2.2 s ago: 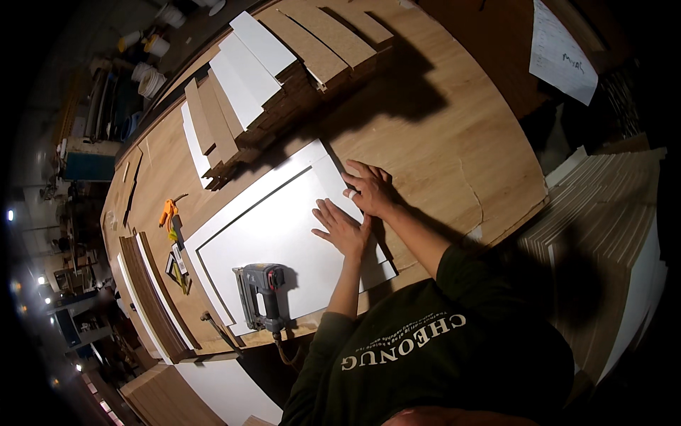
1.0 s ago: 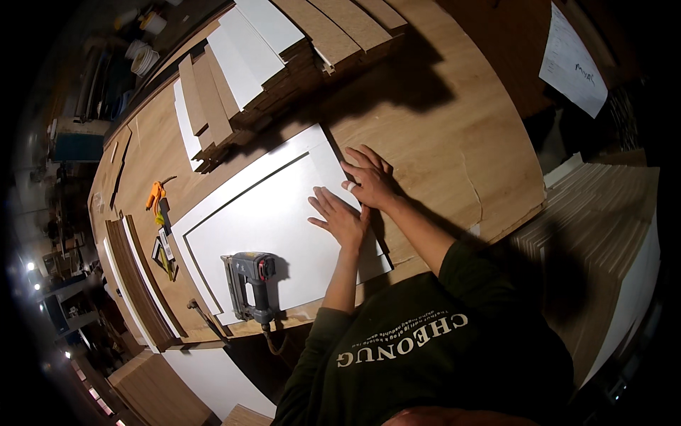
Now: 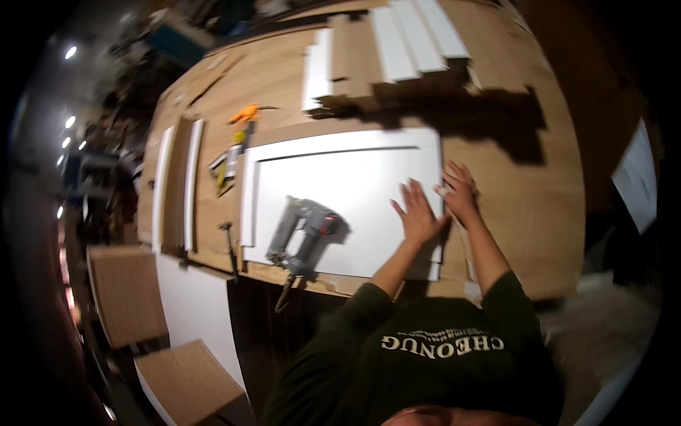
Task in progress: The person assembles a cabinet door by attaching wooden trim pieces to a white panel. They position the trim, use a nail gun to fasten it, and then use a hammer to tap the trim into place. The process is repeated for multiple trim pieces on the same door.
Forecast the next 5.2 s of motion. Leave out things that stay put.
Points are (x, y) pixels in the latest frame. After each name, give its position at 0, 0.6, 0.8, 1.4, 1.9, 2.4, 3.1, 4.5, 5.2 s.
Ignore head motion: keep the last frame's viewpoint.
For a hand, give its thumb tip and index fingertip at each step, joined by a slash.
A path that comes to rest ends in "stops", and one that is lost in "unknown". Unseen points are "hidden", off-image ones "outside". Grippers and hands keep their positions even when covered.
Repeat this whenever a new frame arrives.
gray pneumatic nail gun: (305, 236) (305, 236) (305, 236) (305, 236) (305, 236) (305, 236) (305, 236) (380, 157) (380, 153)
left hand: (447, 216)/(414, 182) (444, 218)/(417, 189) (444, 218)/(416, 189) (441, 225)/(416, 188) (435, 225)/(414, 189) (435, 226)/(416, 190) (400, 226)/(380, 200) (393, 159)/(389, 160) (395, 156)/(392, 154)

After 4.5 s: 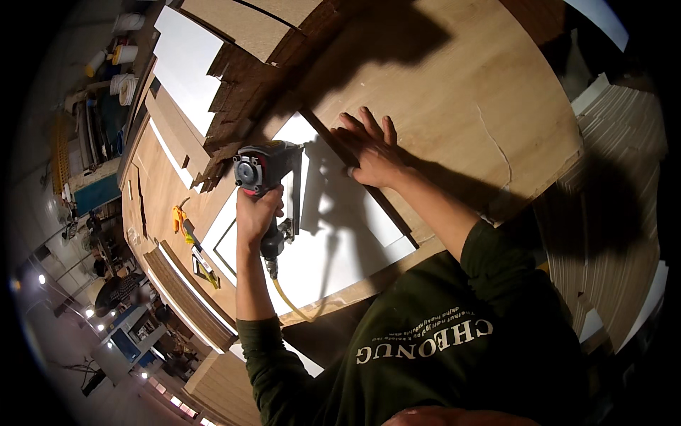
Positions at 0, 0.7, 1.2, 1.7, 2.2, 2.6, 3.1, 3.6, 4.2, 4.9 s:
gray pneumatic nail gun: (271, 190) (269, 186) (265, 185) (268, 184) (303, 229) (312, 234) (343, 266) (353, 273) (284, 312) (246, 303)
left hand: (278, 189)/(278, 189) (278, 183)/(278, 178) (274, 182)/(272, 184) (280, 181)/(278, 182) (311, 241)/(306, 234) (321, 245)/(318, 244) (347, 290)/(339, 268) (359, 294)/(354, 280) (294, 320)/(287, 317) (233, 305)/(230, 306)

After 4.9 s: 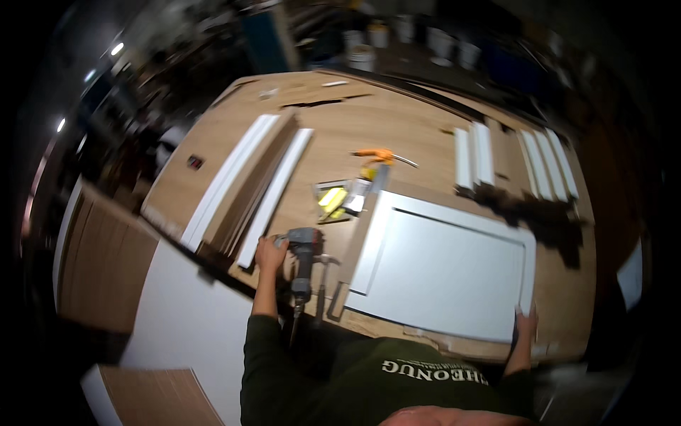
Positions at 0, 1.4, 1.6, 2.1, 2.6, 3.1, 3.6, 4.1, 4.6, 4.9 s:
gray pneumatic nail gun: (299, 259) (298, 260) (298, 260) (302, 254) (285, 247) (302, 289) (323, 299) (324, 298) (323, 298) (322, 305)
long white trim strip: (275, 195) (415, 322) (416, 319) (440, 332) stops
left hand: (289, 243)/(275, 238) (364, 319)/(368, 306) (359, 313)/(363, 301) (319, 284)/(309, 270) (300, 253)/(282, 243) (302, 306)/(300, 301) (316, 313)/(319, 307) (320, 313)/(320, 308) (314, 313)/(314, 308) (326, 327)/(323, 309)
right hand: (516, 307)/(527, 308) (450, 343)/(454, 323) (447, 338)/(451, 317) (380, 324)/(373, 295) (374, 323)/(372, 290) (376, 324)/(378, 284) unknown

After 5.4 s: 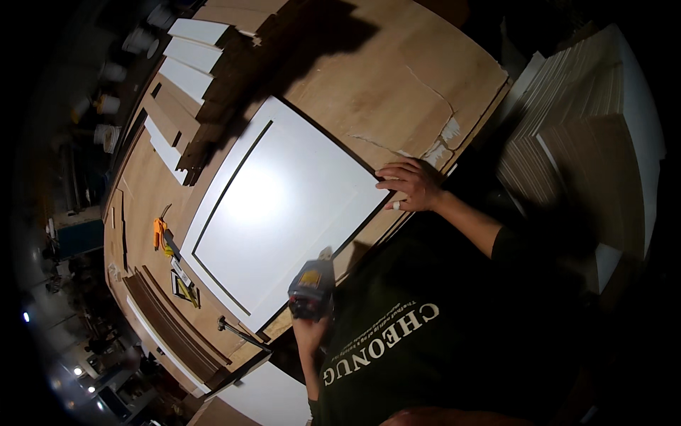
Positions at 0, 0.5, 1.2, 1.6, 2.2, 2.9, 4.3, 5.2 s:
gray pneumatic nail gun: (313, 289) (337, 233) (344, 229) (316, 266) (314, 272) (290, 301) (281, 315) (250, 279)
left hand: (328, 306)/(313, 291) (351, 255)/(338, 243) (355, 249)/(344, 236) (331, 276)/(326, 272) (327, 283)/(323, 281) (305, 309)/(301, 303) (296, 325)/(283, 321) (250, 327)/(244, 329)
right hand: (386, 207)/(378, 187) (383, 192)/(376, 192) (385, 192)/(375, 194) (383, 204)/(379, 191) (385, 201)/(380, 189) (386, 201)/(381, 188) (360, 180)/(358, 162) (353, 177)/(367, 155)

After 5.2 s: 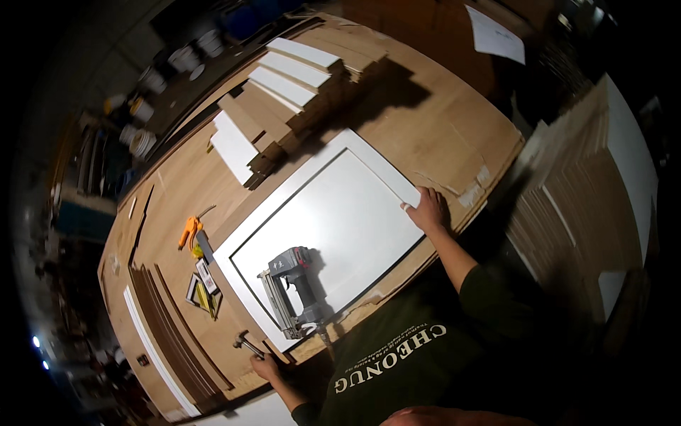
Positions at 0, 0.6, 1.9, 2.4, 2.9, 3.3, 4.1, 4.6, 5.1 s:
gray pneumatic nail gun: (293, 290) (293, 290) (293, 290) (293, 290) (263, 320) (230, 374) (218, 390) stops
claw hammer: (252, 349) (349, 192) (356, 162) (236, 331) (236, 331) (236, 331) (230, 333) (139, 347) (76, 241)
white cabinet door panel: (319, 236) (329, 232) (331, 232) (318, 236) (322, 229) (320, 231) (337, 193) (181, 200) (219, 194)
left hand: (263, 353)/(255, 354) (334, 203)/(335, 196) (350, 174)/(353, 164) (260, 311)/(242, 309) (300, 310)/(276, 302) (257, 346)/(241, 351) (250, 327)/(240, 334) (143, 354)/(139, 337) (79, 294)/(57, 279)
right hand: (406, 206)/(419, 188) (398, 207)/(417, 192) (397, 206)/(414, 195) (404, 197)/(417, 185) (410, 189)/(422, 177) (412, 188)/(421, 177) (476, 60)/(479, 34) (260, 26)/outside (239, 72)/(194, 9)

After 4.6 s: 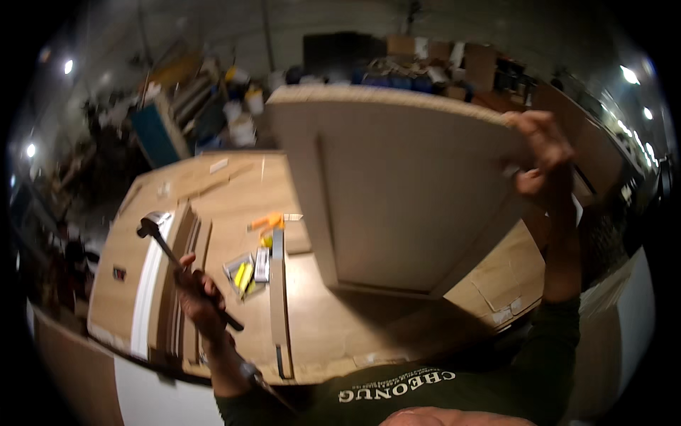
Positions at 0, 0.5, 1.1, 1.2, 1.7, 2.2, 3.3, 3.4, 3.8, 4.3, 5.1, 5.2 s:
claw hammer: (179, 266) (354, 143) (455, 47) (453, 78) (455, 28) (247, 209) (250, 317) (234, 325) (230, 286) (289, 243) (275, 240) (259, 206)
white cabinet door panel: (399, 197) (424, 219) (436, 209) (432, 209) (434, 203) (423, 206) (432, 212) (417, 232) (419, 283) stops
left hand: (184, 275)/(191, 259) (329, 172)/(316, 136) (448, 47)/(455, 23) (445, 83)/(457, 63) (445, 55)/(458, 34) (246, 230)/(258, 225) (253, 329)/(251, 323) (245, 332)/(242, 326) (235, 302)/(232, 283) (268, 262)/(283, 234) (256, 262)/(270, 228) (244, 244)/(258, 202)
right hand: (510, 154)/(511, 116) (492, 166)/(511, 131) (479, 154)/(504, 118) (477, 152)/(503, 117) (476, 148)/(502, 113) (475, 150)/(498, 112) (496, 188)/(517, 160) (493, 199)/(506, 166) (419, 265)/(402, 248) stops

